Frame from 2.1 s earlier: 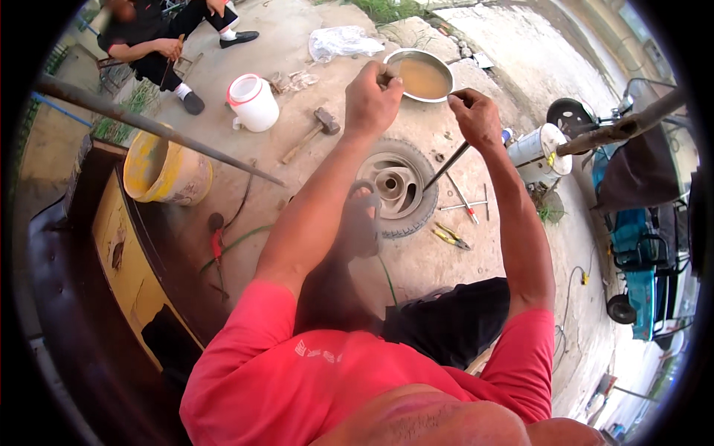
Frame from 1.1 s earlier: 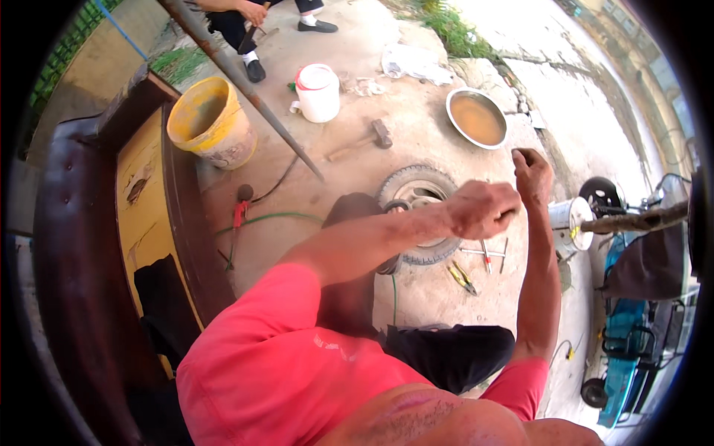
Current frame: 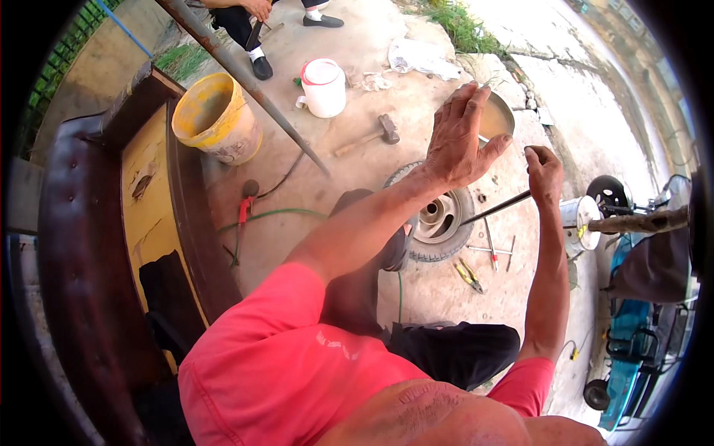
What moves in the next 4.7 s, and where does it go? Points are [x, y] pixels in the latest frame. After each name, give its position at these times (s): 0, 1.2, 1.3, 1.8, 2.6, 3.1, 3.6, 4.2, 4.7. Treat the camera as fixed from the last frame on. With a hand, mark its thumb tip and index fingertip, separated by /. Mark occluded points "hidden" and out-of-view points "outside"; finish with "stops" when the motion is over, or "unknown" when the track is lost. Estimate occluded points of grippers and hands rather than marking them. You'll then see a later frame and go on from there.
black metal tire lever: [500, 206] [512, 202] [514, 202] [524, 198] [505, 208] [504, 209] [524, 200] [515, 222] [514, 268]
left hand: [504, 143]/[485, 89] [497, 263]/[499, 263] [499, 261]/[501, 261] [506, 224]/[512, 222] [492, 163]/[491, 156] [486, 145]/[486, 138] [494, 220]/[495, 213] [484, 273]/[494, 258] [498, 275]/[505, 259]
right hand: [528, 149]/[528, 149] [532, 151]/[532, 151] [532, 152]/[531, 152] [533, 155]/[534, 155] [538, 156]/[537, 156] [537, 155]/[537, 156] [536, 158]/[536, 158] [535, 177]/[534, 176] [528, 285]/[534, 292]

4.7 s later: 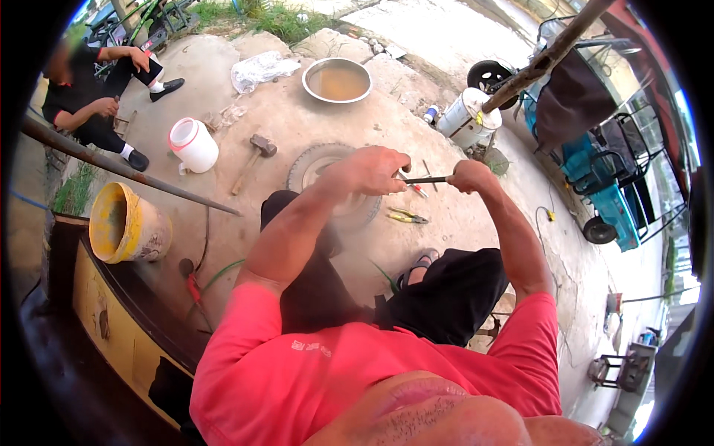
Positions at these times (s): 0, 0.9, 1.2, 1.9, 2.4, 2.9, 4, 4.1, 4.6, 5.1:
black metal tire lever: [427, 180] [414, 228] [430, 194] [413, 225] [410, 219] [410, 214] [408, 219] stops
left hand: [402, 188]/[402, 173] [390, 181]/[388, 165] [390, 172]/[389, 157] [384, 174]/[385, 158] [381, 175]/[385, 158] [380, 176]/[384, 158] [382, 187]/[387, 170] [382, 188]/[387, 171] [384, 190]/[389, 171] [380, 184]/[385, 165]
right hand: [449, 184]/[459, 186] [422, 243]/[415, 247] [457, 246]/[449, 248] [421, 251]/[420, 255] [417, 250]/[421, 242] [419, 249]/[421, 239] [412, 249]/[417, 233] [413, 249]/[417, 233] [409, 250]/[415, 233] [407, 250]/[413, 234]

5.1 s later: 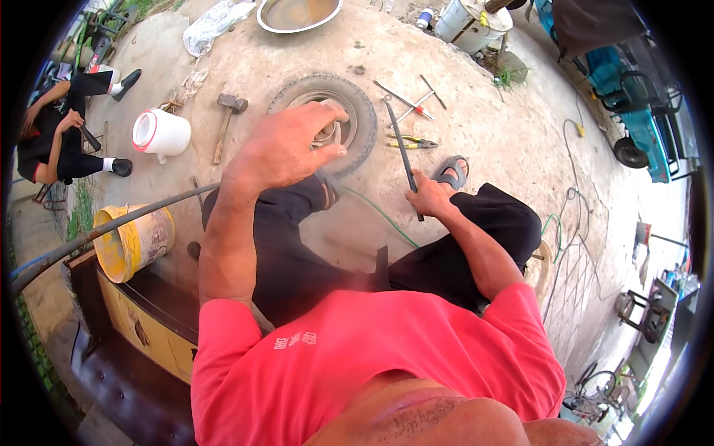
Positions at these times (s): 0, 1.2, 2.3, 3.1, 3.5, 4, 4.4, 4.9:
left hand: [335, 145]/[339, 114] [330, 154]/[339, 121] [349, 146]/[353, 115] [341, 155]/[345, 124] [313, 114]/[304, 71] [298, 102]/[286, 73] [358, 187]/[368, 151] [356, 182]/[366, 148]

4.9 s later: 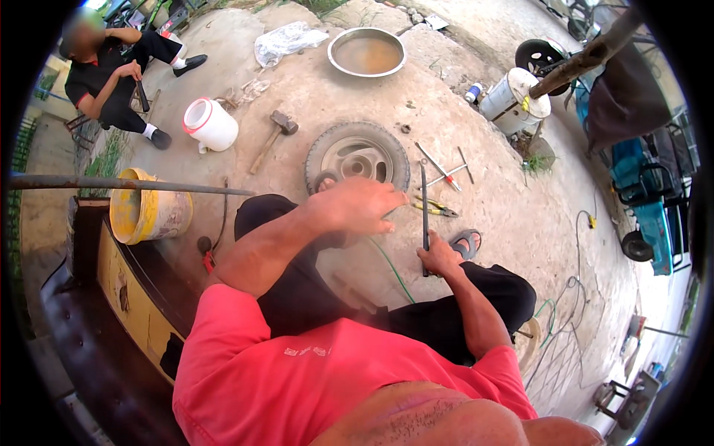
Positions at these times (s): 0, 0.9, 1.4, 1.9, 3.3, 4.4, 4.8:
right hand: [422, 250]/[432, 231] [422, 251]/[433, 231] [422, 251]/[433, 231] [422, 251]/[433, 231] [423, 249]/[433, 233] [423, 244]/[426, 241] [420, 246]/[422, 245]

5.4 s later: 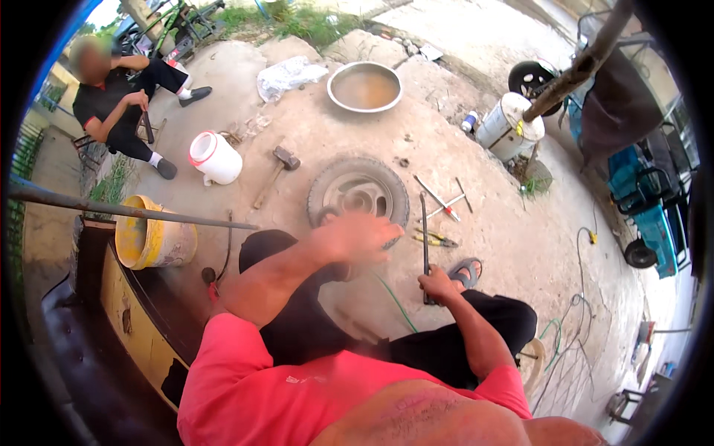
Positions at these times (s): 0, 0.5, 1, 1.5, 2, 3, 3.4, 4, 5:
left hand: [385, 255]/[398, 230] [388, 258]/[399, 233] [387, 258]/[400, 234] [386, 258]/[398, 234] [382, 219]/[388, 183] [382, 234]/[390, 208] [351, 158]/[334, 124] [375, 217]/[378, 194] [368, 210]/[371, 189]

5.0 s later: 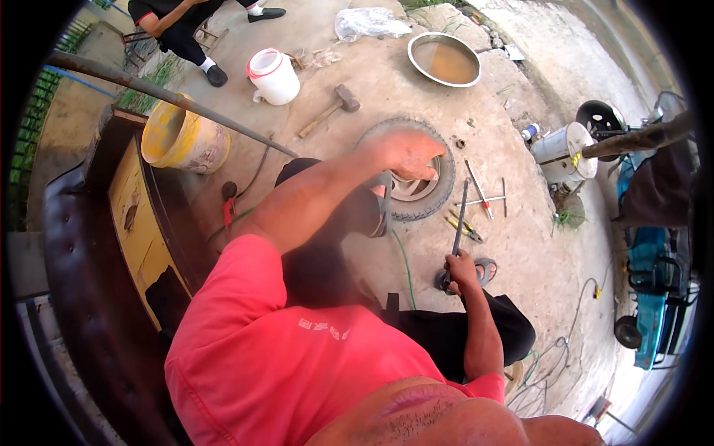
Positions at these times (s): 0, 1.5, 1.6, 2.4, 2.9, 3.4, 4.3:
left hand: [430, 175]/[437, 156] [424, 115]/[416, 90] [413, 97]/[402, 71] [367, 46]/[332, 29] [359, 39]/[322, 27] [429, 164]/[437, 139] [371, 53]/[344, 39]
right hand: [449, 257]/[449, 258] [449, 254]/[448, 256] [451, 252]/[449, 254] [465, 248]/[460, 245] stops

